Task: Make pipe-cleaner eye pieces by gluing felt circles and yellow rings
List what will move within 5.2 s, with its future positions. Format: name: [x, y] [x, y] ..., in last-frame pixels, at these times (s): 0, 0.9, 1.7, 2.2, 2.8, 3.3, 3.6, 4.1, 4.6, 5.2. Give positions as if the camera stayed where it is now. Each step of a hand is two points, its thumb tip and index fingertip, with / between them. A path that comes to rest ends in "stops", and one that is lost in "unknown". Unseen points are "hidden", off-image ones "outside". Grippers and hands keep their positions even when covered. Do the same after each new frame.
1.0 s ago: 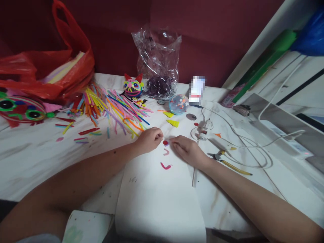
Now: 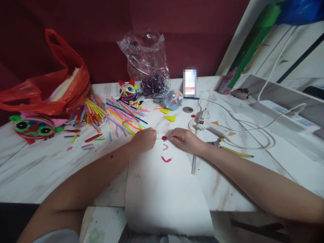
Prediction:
magenta pipe-cleaner piece: [166, 161] [165, 148] [168, 141] [171, 138] [171, 142] [171, 142] [169, 139] stops
mint green pipe-cleaner piece: [158, 138] [157, 131] [159, 159] stops
left hand: [153, 138]/[154, 141] [154, 133]/[155, 134] [166, 139]/[164, 142] [162, 132]/[162, 137] [161, 135]/[161, 139] [161, 136]/[161, 140] [161, 136]/[161, 139] [161, 137]/[162, 140] [159, 135]/[161, 137] [159, 134]/[159, 135]
right hand: [171, 138]/[169, 141] [167, 150]/[172, 153] [167, 141]/[170, 145] [173, 136]/[178, 143] [172, 143]/[168, 141] [175, 142]/[171, 145] [174, 140]/[171, 140] [170, 140]/[167, 140] [175, 135]/[170, 133] [201, 118]/[197, 120]

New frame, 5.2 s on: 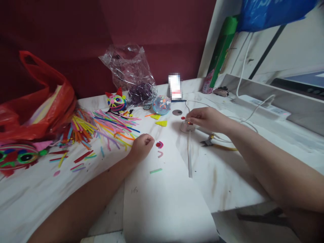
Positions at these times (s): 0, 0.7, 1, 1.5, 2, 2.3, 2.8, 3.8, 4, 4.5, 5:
magenta pipe-cleaner piece: [161, 145] [161, 145] [161, 145] [162, 145] [158, 139] [157, 141] [156, 139] [153, 137] stops
white hot glue gun: [190, 126] [193, 122] [206, 107] [188, 125] [185, 129] [187, 127] [179, 131] [174, 134] stops
left hand: [153, 142]/[153, 143] [153, 143]/[155, 145] [154, 144]/[156, 143] [160, 149]/[160, 149] [155, 143]/[156, 145] [153, 142]/[154, 145] [147, 139]/[149, 140] stops
right hand: [190, 121]/[187, 122] [203, 127]/[202, 126] [206, 118]/[202, 117] [194, 134]/[188, 137] [190, 138]/[187, 141] [192, 137]/[186, 139] [184, 138]/[180, 145] [178, 141]/[180, 148] [178, 142]/[180, 148] stops

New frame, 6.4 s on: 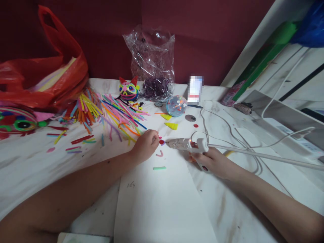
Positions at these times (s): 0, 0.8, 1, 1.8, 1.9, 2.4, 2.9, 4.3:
white hot glue gun: [189, 144] [189, 145] [190, 145] [190, 145] [190, 145] [191, 144] [195, 142] [188, 149]

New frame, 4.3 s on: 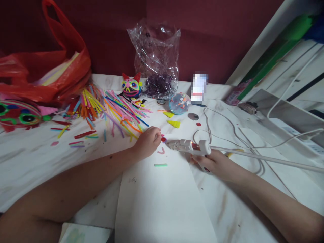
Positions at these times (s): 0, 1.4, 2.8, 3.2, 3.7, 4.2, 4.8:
magenta pipe-cleaner piece: [163, 135] [162, 135] [170, 140] [167, 140] stops
white hot glue gun: [190, 146] [228, 124] [206, 128] stops
right hand: [193, 156]/[194, 164] [220, 131]/[212, 130] [173, 139]/[171, 141] [172, 143]/[167, 140] [170, 143]/[167, 141] [168, 143]/[165, 141] [172, 142]/[167, 142]

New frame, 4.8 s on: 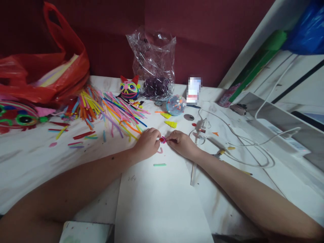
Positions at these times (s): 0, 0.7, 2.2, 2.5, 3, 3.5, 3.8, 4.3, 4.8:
right hand: [169, 142]/[165, 142] [168, 142]/[163, 140] [168, 140]/[163, 137] [166, 142]/[161, 140] [167, 142]/[162, 141] [166, 142]/[162, 140] [165, 142]/[162, 141] [165, 143]/[163, 141] [170, 138]/[162, 135]

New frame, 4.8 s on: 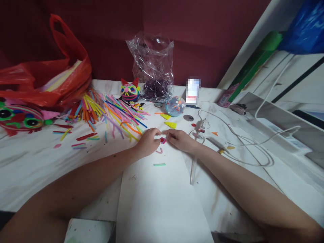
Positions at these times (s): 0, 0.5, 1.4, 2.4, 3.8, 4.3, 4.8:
mint green pipe-cleaner piece: [159, 165] [159, 165] [156, 166] [166, 137] [164, 139] stops
left hand: [157, 140]/[160, 137] [166, 153]/[162, 155] [155, 149]/[156, 151] [167, 146]/[164, 149] [165, 143]/[162, 145] [164, 144]/[162, 144] [163, 142]/[159, 144]
right hand: [170, 138]/[162, 136] [172, 135]/[167, 136] [165, 167]/[166, 171] [164, 138]/[166, 142] [163, 141]/[165, 148] [164, 140]/[164, 145] [165, 141]/[164, 142]

